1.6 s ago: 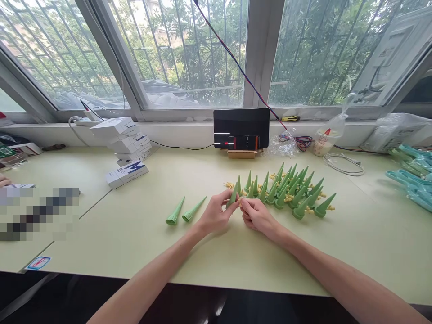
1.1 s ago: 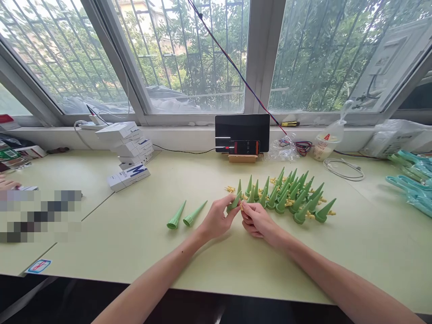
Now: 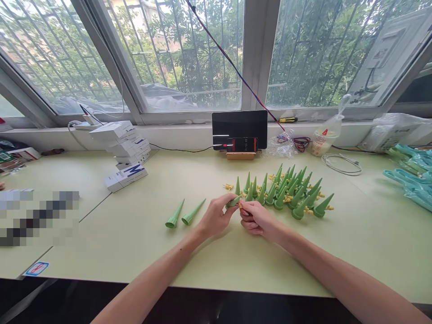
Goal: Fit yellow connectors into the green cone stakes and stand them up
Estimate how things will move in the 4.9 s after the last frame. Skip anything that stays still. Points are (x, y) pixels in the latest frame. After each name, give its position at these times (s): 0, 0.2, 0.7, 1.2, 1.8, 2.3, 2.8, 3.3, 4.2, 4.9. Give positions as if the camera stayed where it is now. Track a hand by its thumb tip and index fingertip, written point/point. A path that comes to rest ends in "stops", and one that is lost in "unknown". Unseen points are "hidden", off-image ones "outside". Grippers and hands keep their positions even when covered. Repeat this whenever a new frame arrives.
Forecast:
green cone stake: (234, 202) (233, 202) (234, 202) (233, 202) (224, 191) (225, 192) (227, 193) (226, 193) (230, 174) (241, 179)
yellow connector: (240, 205) (240, 205) (241, 204) (240, 205) (230, 195) (228, 195) (232, 197) (231, 198) (233, 176) hidden
left hand: (237, 205)/(239, 207) (238, 204)/(238, 207) (238, 204)/(237, 208) (238, 204)/(239, 207) (231, 190)/(233, 191) (227, 187)/(234, 191) (229, 190)/(234, 197) (230, 190)/(231, 197) (237, 173)/(232, 173) (241, 185)/(243, 178)
right hand: (237, 199)/(248, 213) (237, 198)/(248, 213) (237, 199)/(250, 214) (237, 198)/(250, 213) (232, 211)/(247, 221) stops

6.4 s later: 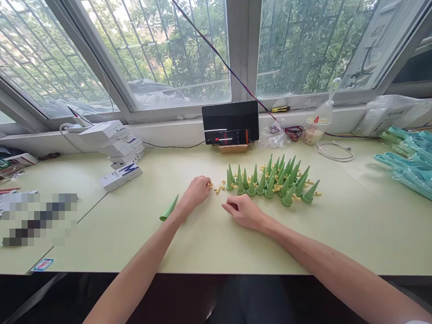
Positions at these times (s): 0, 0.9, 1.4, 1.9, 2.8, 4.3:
green cone stake: hidden (188, 205) (191, 190) (196, 182) (195, 188) (195, 186)
left hand: (208, 186)/(213, 187) (190, 206)/(190, 203) (194, 194)/(193, 196) (203, 179)/(198, 181) (206, 192)/(206, 191) (210, 189)/(209, 194)
right hand: (225, 205)/(238, 210) (226, 205)/(239, 211) (226, 206)/(239, 211) (225, 207)/(233, 214) (226, 208)/(233, 216) (226, 201)/(228, 206)

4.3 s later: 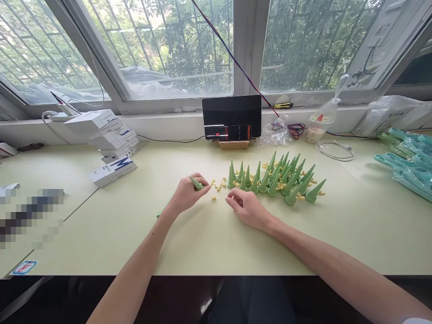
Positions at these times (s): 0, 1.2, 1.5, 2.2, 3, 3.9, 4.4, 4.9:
green cone stake: (196, 184) (212, 192) (214, 190) (213, 183) (209, 180) (212, 181) (219, 187) (218, 193)
left hand: (210, 186)/(209, 191) (225, 197)/(226, 201) (225, 194)/(226, 195) (220, 185)/(218, 188) (216, 180)/(218, 184) (219, 182)/(222, 184) (224, 192)/(225, 195) (223, 205)/(219, 204)
right hand: (228, 199)/(229, 204) (231, 194)/(230, 199) (232, 193)/(230, 197) (232, 191)/(232, 197) (228, 198)/(228, 202) (231, 194)/(230, 196) (231, 193)/(230, 194) (226, 201)/(227, 204)

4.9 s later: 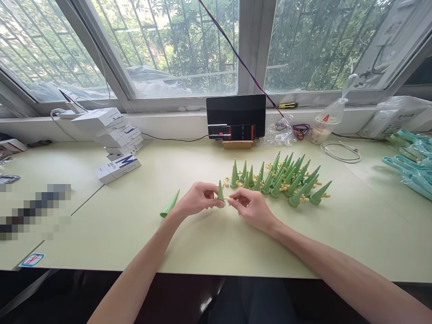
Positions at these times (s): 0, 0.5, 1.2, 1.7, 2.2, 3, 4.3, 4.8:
green cone stake: (221, 193) (220, 197) (217, 204) (218, 199) (220, 197) (223, 191) (229, 192) (227, 192)
yellow connector: (228, 200) (227, 204) (224, 208) (226, 205) (226, 204) (231, 197) (235, 197) (235, 192)
left hand: (225, 204)/(221, 203) (224, 208)/(219, 204) (221, 214)/(212, 210) (222, 213)/(221, 207) (224, 209)/(222, 205) (230, 202)/(227, 199) (233, 201)/(230, 201) (235, 200)/(233, 198)
right hand: (229, 201)/(229, 204) (227, 205)/(229, 208) (225, 211)/(228, 213) (226, 209)/(230, 211) (228, 203)/(230, 208) (233, 191)/(238, 201) stops

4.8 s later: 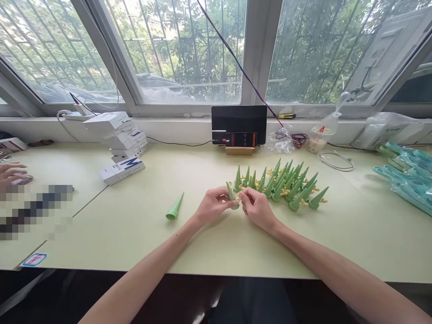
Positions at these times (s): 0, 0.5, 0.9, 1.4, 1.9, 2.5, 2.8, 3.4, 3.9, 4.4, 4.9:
green cone stake: (232, 195) (227, 189) (227, 185) (221, 182) (194, 173) (193, 172) (228, 187) (233, 195) stops
green cone stake: (262, 182) (262, 185) (262, 186) (261, 150) (219, 181) (213, 184) (216, 180) stops
yellow connector: (239, 195) (237, 190) (235, 189) (228, 185) (202, 172) (204, 174) (235, 190) (239, 198) stops
left hand: (239, 203)/(237, 201) (234, 193)/(232, 194) (234, 191)/(230, 194) (228, 185)/(224, 190) (199, 172)/(201, 177) (200, 173)/(202, 179) (231, 192)/(232, 193) (236, 200)/(236, 203) (236, 202)/(239, 206) (238, 203)/(239, 206) (239, 202)/(231, 211)
right hand: (240, 194)/(244, 204) (248, 173)/(251, 182) (267, 166)/(268, 169) (269, 136)/(269, 144) (221, 167)/(227, 175) (215, 170)/(220, 176) (237, 195)/(234, 191) (241, 199)/(244, 208) (241, 198)/(248, 210) stops

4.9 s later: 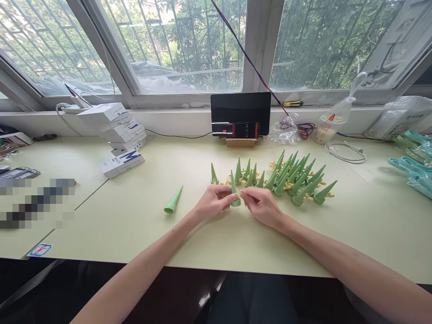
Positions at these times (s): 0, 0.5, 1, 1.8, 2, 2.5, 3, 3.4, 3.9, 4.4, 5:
green cone stake: (234, 191) (235, 190) (236, 193) (236, 191) (236, 192) (235, 191) (235, 192) (235, 191) (219, 174) (212, 170) (216, 172)
yellow connector: (240, 193) (241, 193) (242, 195) (241, 194) (241, 194) (240, 194) (241, 194) (240, 194) (225, 178) (218, 174) (222, 177)
left hand: (238, 196)/(230, 205) (239, 196)/(236, 204) (238, 198)/(239, 201) (239, 198)/(232, 206) (240, 198)/(239, 203) (238, 197)/(236, 205) (239, 197)/(235, 205) (240, 197)/(236, 204) (223, 179)/(219, 184) (216, 176)/(212, 181) (218, 179)/(214, 185)
right hand: (243, 194)/(247, 206) (245, 193)/(246, 205) (242, 194)/(249, 206) (241, 195)/(251, 207) (242, 196)/(252, 208) (242, 196)/(252, 208) (242, 195)/(252, 209) (241, 195)/(251, 209) (238, 192)/(237, 194) (240, 192)/(232, 190) (239, 191)/(233, 192)

